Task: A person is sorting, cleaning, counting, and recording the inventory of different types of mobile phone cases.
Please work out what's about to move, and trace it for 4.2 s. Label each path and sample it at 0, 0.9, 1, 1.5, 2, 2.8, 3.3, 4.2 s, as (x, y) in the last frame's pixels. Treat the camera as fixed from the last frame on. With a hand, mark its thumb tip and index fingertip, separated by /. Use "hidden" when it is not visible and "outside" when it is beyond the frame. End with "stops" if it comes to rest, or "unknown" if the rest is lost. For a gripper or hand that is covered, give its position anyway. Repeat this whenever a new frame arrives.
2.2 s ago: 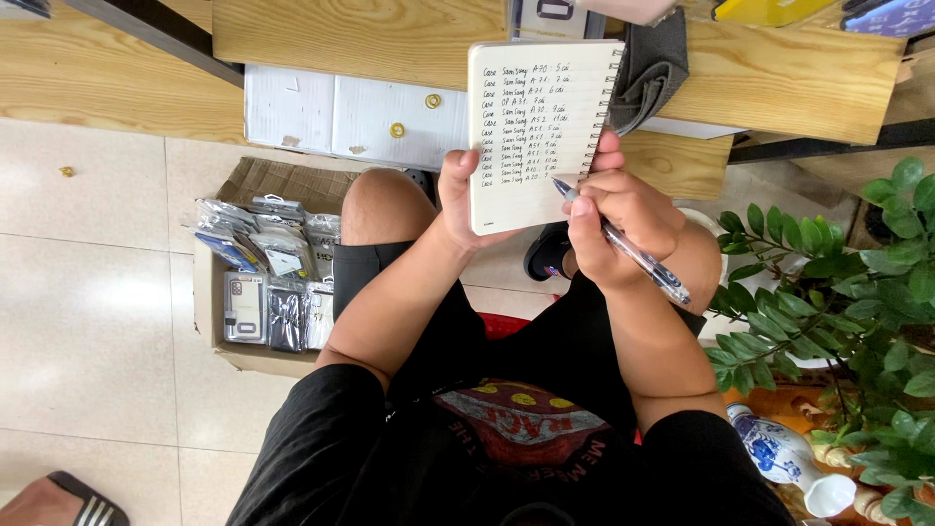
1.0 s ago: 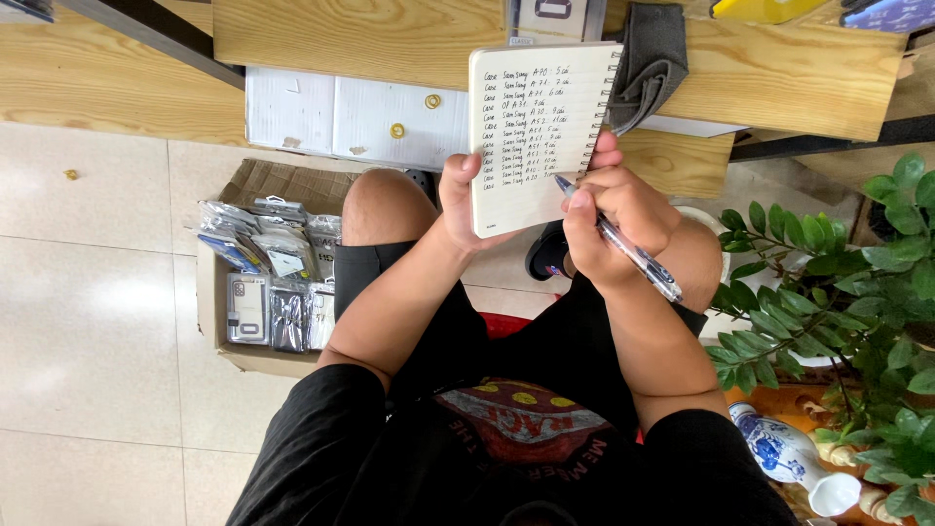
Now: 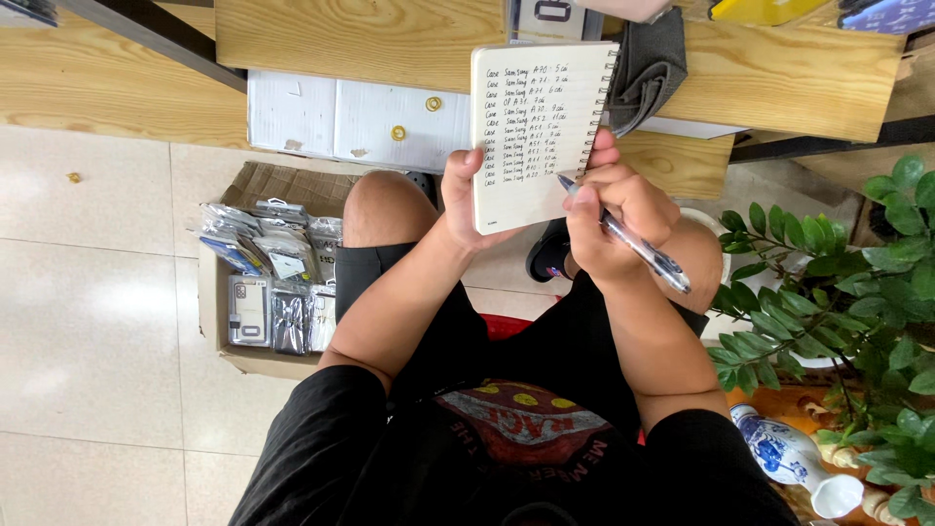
small spiral notebook: (541, 136) (548, 114) (565, 122) (730, 80) (705, 63) stops
ballpoint pen: (624, 234) (620, 158) (630, 154) (777, 97) (782, 81) (775, 90) (716, 67) (716, 67)
bundle of packaged cream and clear phone cases: (552, 19) (552, 19) (552, 19) (552, 19) (592, 75) (498, 108) (436, 98) (263, 322)
left hand: (475, 149)/(575, 105) (504, 114)/(555, 97) (521, 114)/(546, 127) (511, 72)/(486, 68) (522, 75)/(510, 74) (424, 123)/(442, 118) (372, 123)/(392, 107) (310, 316)/(322, 258)
right hand: (580, 182)/(593, 213) (601, 129)/(619, 118) (602, 133)/(617, 113) (759, 100)/(777, 87) (788, 91)/(799, 60) (781, 81)/(784, 81) (769, 84)/(788, 45) (571, 252)/(590, 227)

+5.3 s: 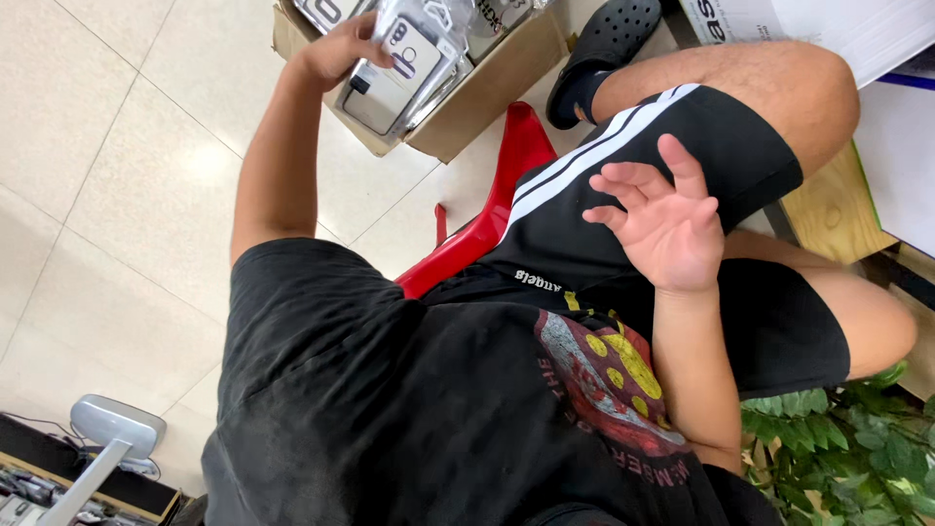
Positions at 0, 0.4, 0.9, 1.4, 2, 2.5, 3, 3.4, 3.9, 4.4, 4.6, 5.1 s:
bundle of packaged cream and clear phone cases: (405, 70) (413, 77) (408, 138) (348, 205) (329, 244) stops
left hand: (390, 64)/(404, 37) (404, 72)/(411, 47) (401, 142)/(401, 118) (342, 210)/(335, 161) (398, 268)/(404, 252) unknown
right hand: (712, 202)/(668, 141) (694, 187)/(642, 139) (636, 253)/(595, 197) (587, 297)/(558, 258) (723, 470)/(734, 448) unknown

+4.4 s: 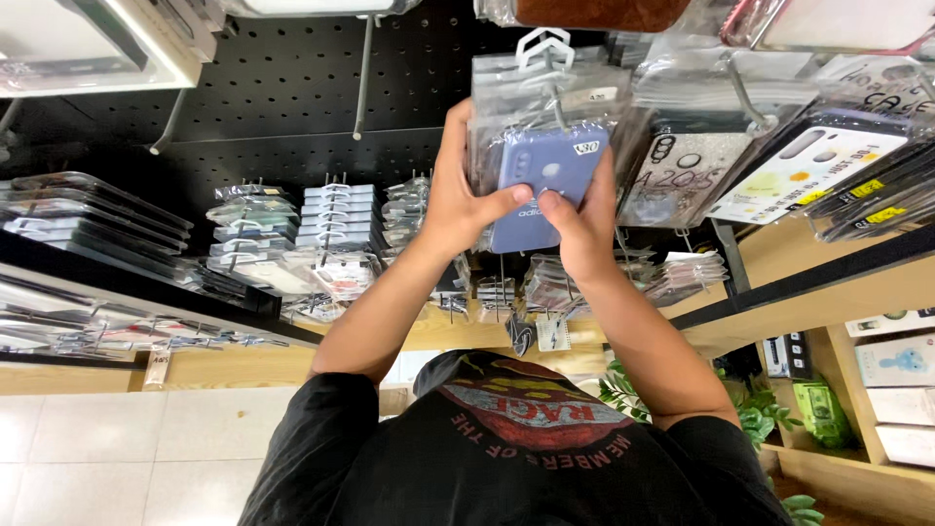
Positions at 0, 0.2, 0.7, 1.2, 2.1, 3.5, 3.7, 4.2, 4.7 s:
stack of packaged blue and dark phone cases: (544, 164) (550, 168) (548, 201) (711, 303) (721, 353) (648, 370) (587, 371) (514, 380) (517, 367)
stack of packaged glitter phone cases marked A20S: (684, 164) (684, 164) (684, 164) (684, 164) (673, 118) (395, 298) (405, 302) (434, 366) (443, 359)
blue Adidas phone case: (545, 187) (552, 192) (549, 226) (710, 345) (733, 378) (658, 380) (600, 377) (528, 381) (536, 369)
left hand: (528, 188)/(493, 100) (539, 191)/(499, 93) (546, 234)/(499, 131) (631, 292)/(616, 156) (668, 123)/(620, 7) (441, 380)/(405, 283) (418, 353)/(380, 281) (433, 351)/(436, 334) (435, 339)/(449, 340)
right hand: (548, 193)/(573, 136) (556, 203)/(589, 132) (560, 237)/(583, 170) (666, 352)/(700, 286) (757, 380)/(752, 346) (685, 375)/(655, 369) (609, 361)/(590, 358) (526, 371)/(517, 375) (528, 361)/(515, 362)

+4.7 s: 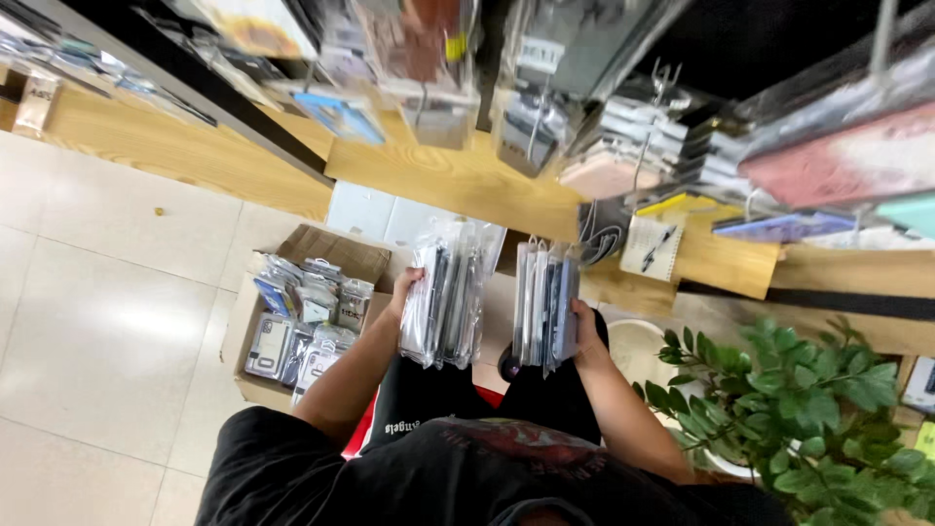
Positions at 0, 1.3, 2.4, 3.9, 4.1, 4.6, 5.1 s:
stack of packaged blue and dark phone cases: (545, 307) (452, 237) (430, 229) stops
stack of packaged glitter phone cases marked A20S: (446, 297) (329, 261) (346, 237) stops
blue Adidas phone case: (564, 310) (452, 239) (428, 232) (441, 228) (464, 237) (461, 322) (458, 347)
gray cleaning cloth: (602, 229) (602, 229) (602, 229) (602, 229) (602, 229) (602, 229) (539, 221)
left hand: (431, 266)/(452, 269) (320, 238)/(328, 237) (341, 237)/(315, 216) (435, 255)/(400, 248) (434, 265)/(397, 256) (470, 320)/(461, 313) (464, 343)/(457, 336)
right hand: (567, 296)/(546, 300) (445, 228)/(449, 234) (419, 224)/(436, 205) (459, 247)/(468, 225) (481, 258)/(482, 247) (525, 263)/(535, 246) (554, 227)/(557, 223)

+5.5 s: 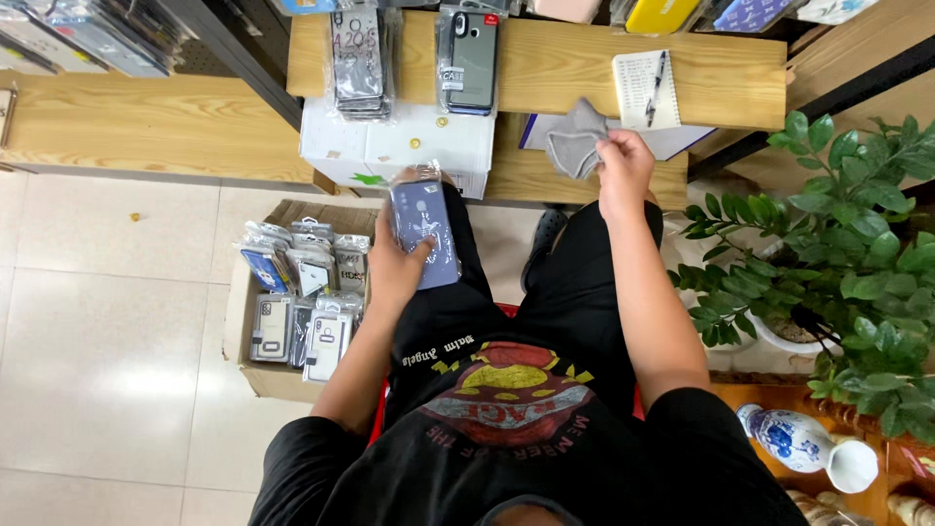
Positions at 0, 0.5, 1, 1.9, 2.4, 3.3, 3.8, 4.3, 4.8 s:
blue Adidas phone case: (424, 231) (410, 247) stops
gray cleaning cloth: (577, 140) (518, 236) (507, 241) (560, 293) (519, 258) (515, 238) (535, 247) (540, 247) (562, 241)
left hand: (435, 240)/(393, 202) (433, 253)/(403, 220) (503, 236)/(504, 231) (546, 297)/(534, 295) (490, 248)/(510, 231) (503, 226)/(492, 200) (512, 230)/(524, 220) (512, 239)/(508, 242) (472, 237)/(467, 204)
right hand: (598, 144)/(602, 138) (561, 244)/(570, 234) (523, 264)/(542, 216) (554, 245)/(545, 235) (584, 191)/(555, 191) (552, 244)/(548, 232) (565, 241)/(556, 226) (573, 238)/(572, 228) (658, 218)/(672, 200)

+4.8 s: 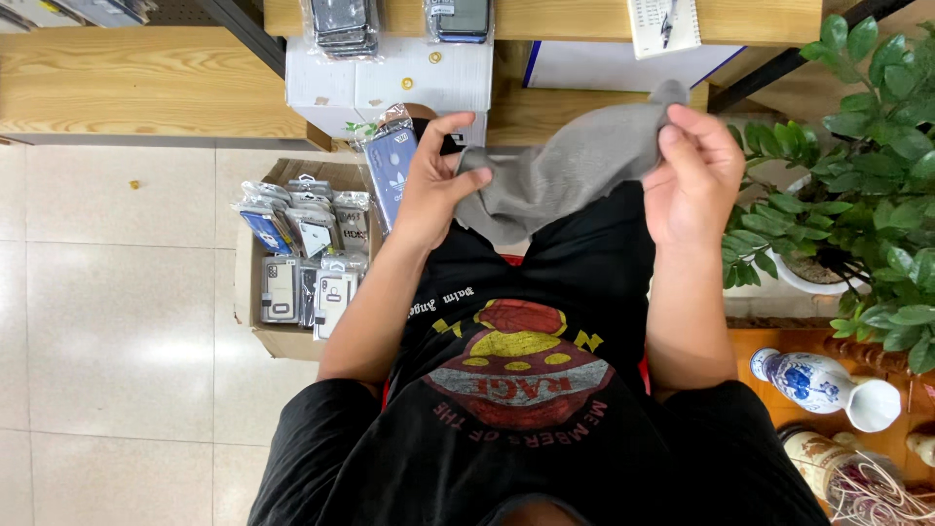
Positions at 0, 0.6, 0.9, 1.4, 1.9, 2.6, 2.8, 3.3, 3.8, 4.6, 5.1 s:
blue Adidas phone case: (392, 175) (392, 175) (392, 175) (453, 168) (417, 180) (404, 192) stops
gray cleaning cloth: (567, 169) (544, 191) (595, 183) (687, 175) (676, 198) (665, 204) (667, 212) (671, 211) (662, 234) (650, 214) (663, 251)
left hand: (469, 171)/(461, 135) (454, 175)/(460, 140) (473, 159)/(467, 132) (477, 173)/(468, 157) (459, 189)/(432, 164) (456, 187)/(425, 161) (456, 185)/(425, 159) (458, 182)/(426, 156) (458, 183)/(426, 158) (459, 181)/(428, 155) (450, 184)/(421, 160)
right hand: (675, 136)/(691, 114) (630, 190)/(639, 160) (712, 170)/(716, 155) (717, 175)/(724, 160) (650, 221)/(674, 207) (666, 214)/(665, 208) (676, 213)/(685, 210) (641, 213)/(657, 205) (664, 220)/(684, 236) (648, 220)/(662, 209) (662, 261)/(669, 263)

